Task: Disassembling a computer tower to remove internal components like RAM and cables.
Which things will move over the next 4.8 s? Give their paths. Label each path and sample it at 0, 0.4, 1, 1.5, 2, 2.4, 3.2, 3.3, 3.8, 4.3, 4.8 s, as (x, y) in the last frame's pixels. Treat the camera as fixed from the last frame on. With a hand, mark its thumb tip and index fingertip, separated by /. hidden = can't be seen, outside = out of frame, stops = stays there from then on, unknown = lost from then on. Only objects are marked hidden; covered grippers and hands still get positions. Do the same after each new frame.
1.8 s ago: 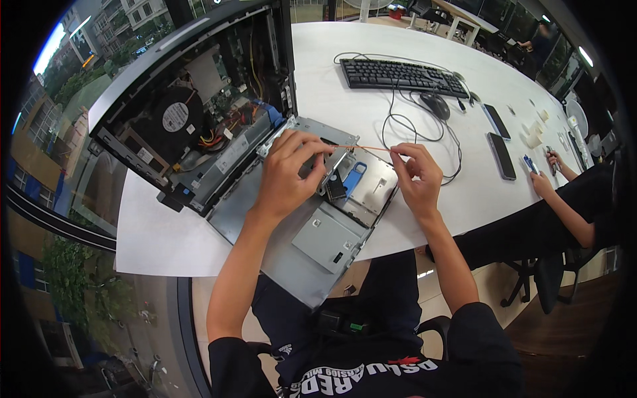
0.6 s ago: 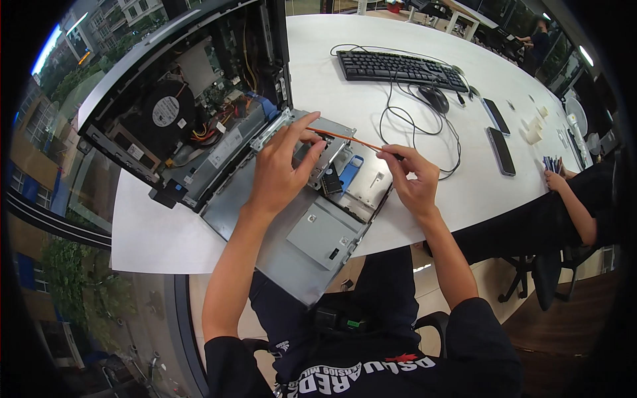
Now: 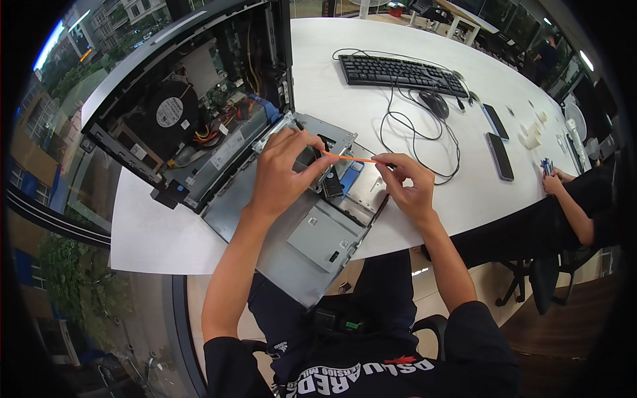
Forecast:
orange SATA cable: (348, 158) (349, 145) (347, 144) (347, 149) (341, 142) (339, 148) (342, 135) (341, 135) (341, 136) (335, 138) (324, 144)
left hand: (326, 160)/(318, 144) (323, 152)/(317, 136) (316, 146)/(316, 129) (317, 145)/(313, 126) (306, 143)/(305, 136) (313, 142)/(304, 134) (309, 143)/(308, 117) (307, 144)/(305, 120) (308, 143)/(307, 121) (305, 144)/(306, 124) (324, 152)/(324, 137)

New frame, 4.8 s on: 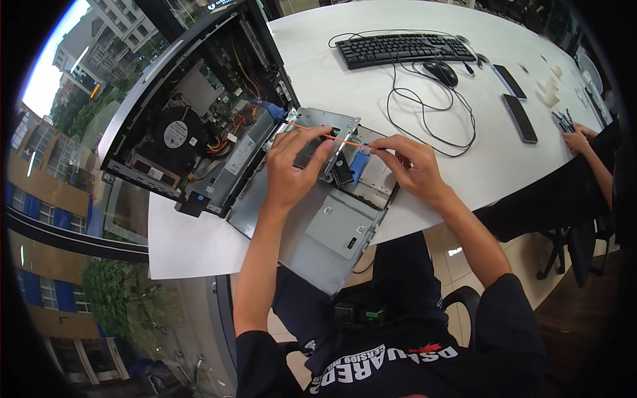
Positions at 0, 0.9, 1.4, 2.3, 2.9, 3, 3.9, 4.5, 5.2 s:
orange SATA cable: (327, 136) (324, 141) (321, 142) (324, 137) (313, 137) (312, 135) (239, 218) (246, 206) (241, 206)
left hand: (328, 144)/(326, 130) (336, 153)/(332, 138) (336, 155)/(332, 143) (325, 145)/(317, 137) (317, 139)/(315, 133) (312, 136)/(312, 130) (252, 216)/(241, 191) (251, 217)/(244, 189) (241, 211)/(234, 197)
right hand: (380, 155)/(373, 146) (372, 164)/(368, 152) (369, 169)/(363, 158) (376, 159)/(374, 145) (378, 161)/(376, 153) (380, 156)/(379, 149) (365, 288)/(363, 285) (395, 241)/(396, 242) (432, 226)/(430, 226)

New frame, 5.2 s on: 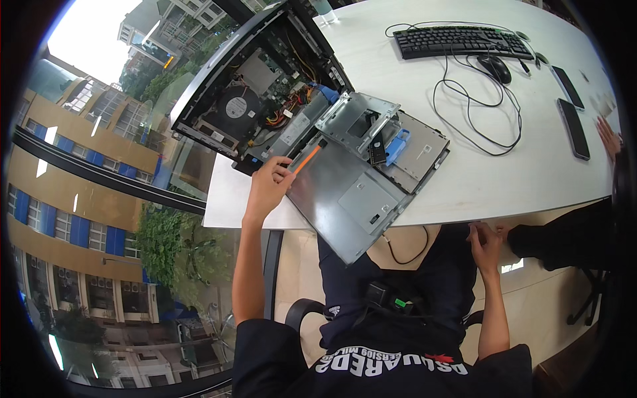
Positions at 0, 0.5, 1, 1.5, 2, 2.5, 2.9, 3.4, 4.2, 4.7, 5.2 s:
orange SATA cable: (294, 173) (297, 171) (296, 173) (298, 170) (296, 168) (298, 166) (309, 164) (313, 164) (313, 162) (303, 160) (290, 168)
left hand: (292, 177)/(289, 164) (299, 178)/(294, 164) (301, 172)/(296, 159) (300, 170)/(300, 161) (299, 170)/(299, 161) (295, 169)/(296, 161) (289, 170)/(286, 161) (292, 169)/(290, 158) (297, 169)/(297, 159) (296, 167)/(298, 161) (317, 182)/(308, 168)
right hand: (473, 228)/(471, 227) (490, 234)/(487, 232) (498, 239)/(496, 236) (493, 234)/(490, 232) (471, 223)/(469, 225) (451, 223)/(450, 227) (466, 226)/(466, 224) (516, 262)/(515, 260) (517, 265)/(514, 264) (499, 238)/(496, 238) (483, 226)/(481, 224)

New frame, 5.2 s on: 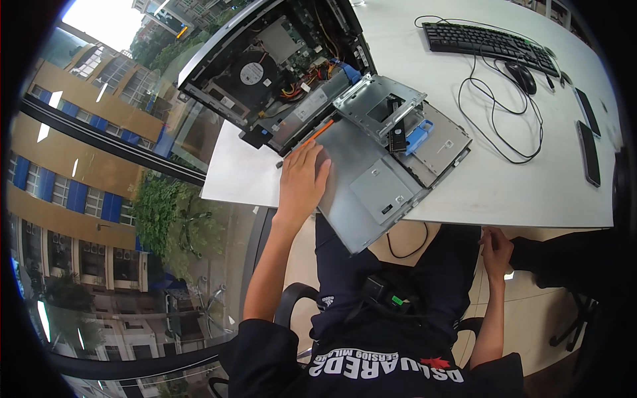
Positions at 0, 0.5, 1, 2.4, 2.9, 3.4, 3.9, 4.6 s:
orange SATA cable: (307, 142) (305, 145) (305, 145) (305, 145) (305, 145) (305, 145) (311, 146) (371, 146)
left hand: (327, 163)/(319, 148) (336, 156)/(325, 140) (344, 153)/(329, 135) (350, 156)/(328, 136) (353, 151)/(330, 132) (346, 146)/(332, 128) (337, 134)/(331, 124) (354, 138)/(356, 127)

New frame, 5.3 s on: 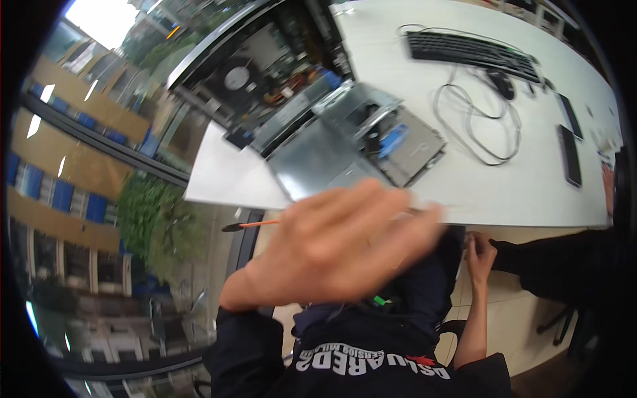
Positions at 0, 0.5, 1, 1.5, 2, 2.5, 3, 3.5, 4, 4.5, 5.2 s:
orange SATA cable: (274, 222) (375, 192) (347, 172) (335, 167) (327, 161) (323, 162) hidden hidden hidden hidden hidden
left hand: (395, 222)/(426, 211) (320, 182)/(326, 173) (312, 165)/(314, 157) (302, 163)/(313, 155) (299, 168)/(318, 159) (308, 168)/(320, 165) (319, 171)/(325, 166) (320, 172)/(327, 166) stops
right hand: (470, 236)/(467, 236) (461, 239)/(461, 235) stops

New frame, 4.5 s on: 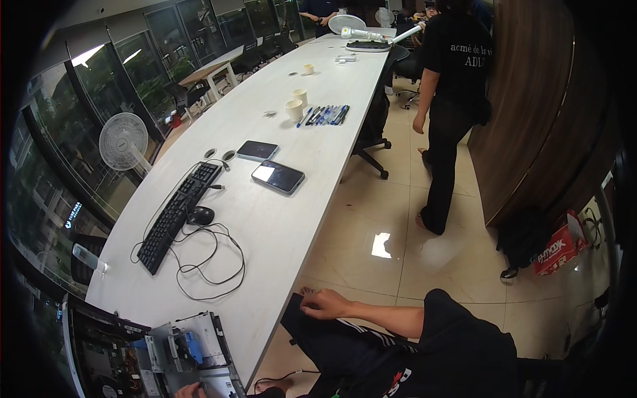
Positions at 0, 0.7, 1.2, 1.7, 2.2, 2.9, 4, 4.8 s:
left hand: (199, 390)/(197, 386) (199, 390)/(195, 385) (197, 390)/(194, 385) (196, 391)/(192, 386) (195, 392)/(191, 387) (196, 394)/(192, 387) outside outside
right hand: (304, 310)/(303, 307) (304, 310)/(303, 308) (304, 310)/(302, 307) (304, 310)/(302, 308) (303, 310)/(302, 307) (304, 311)/(303, 309) (303, 355)/(308, 352) outside

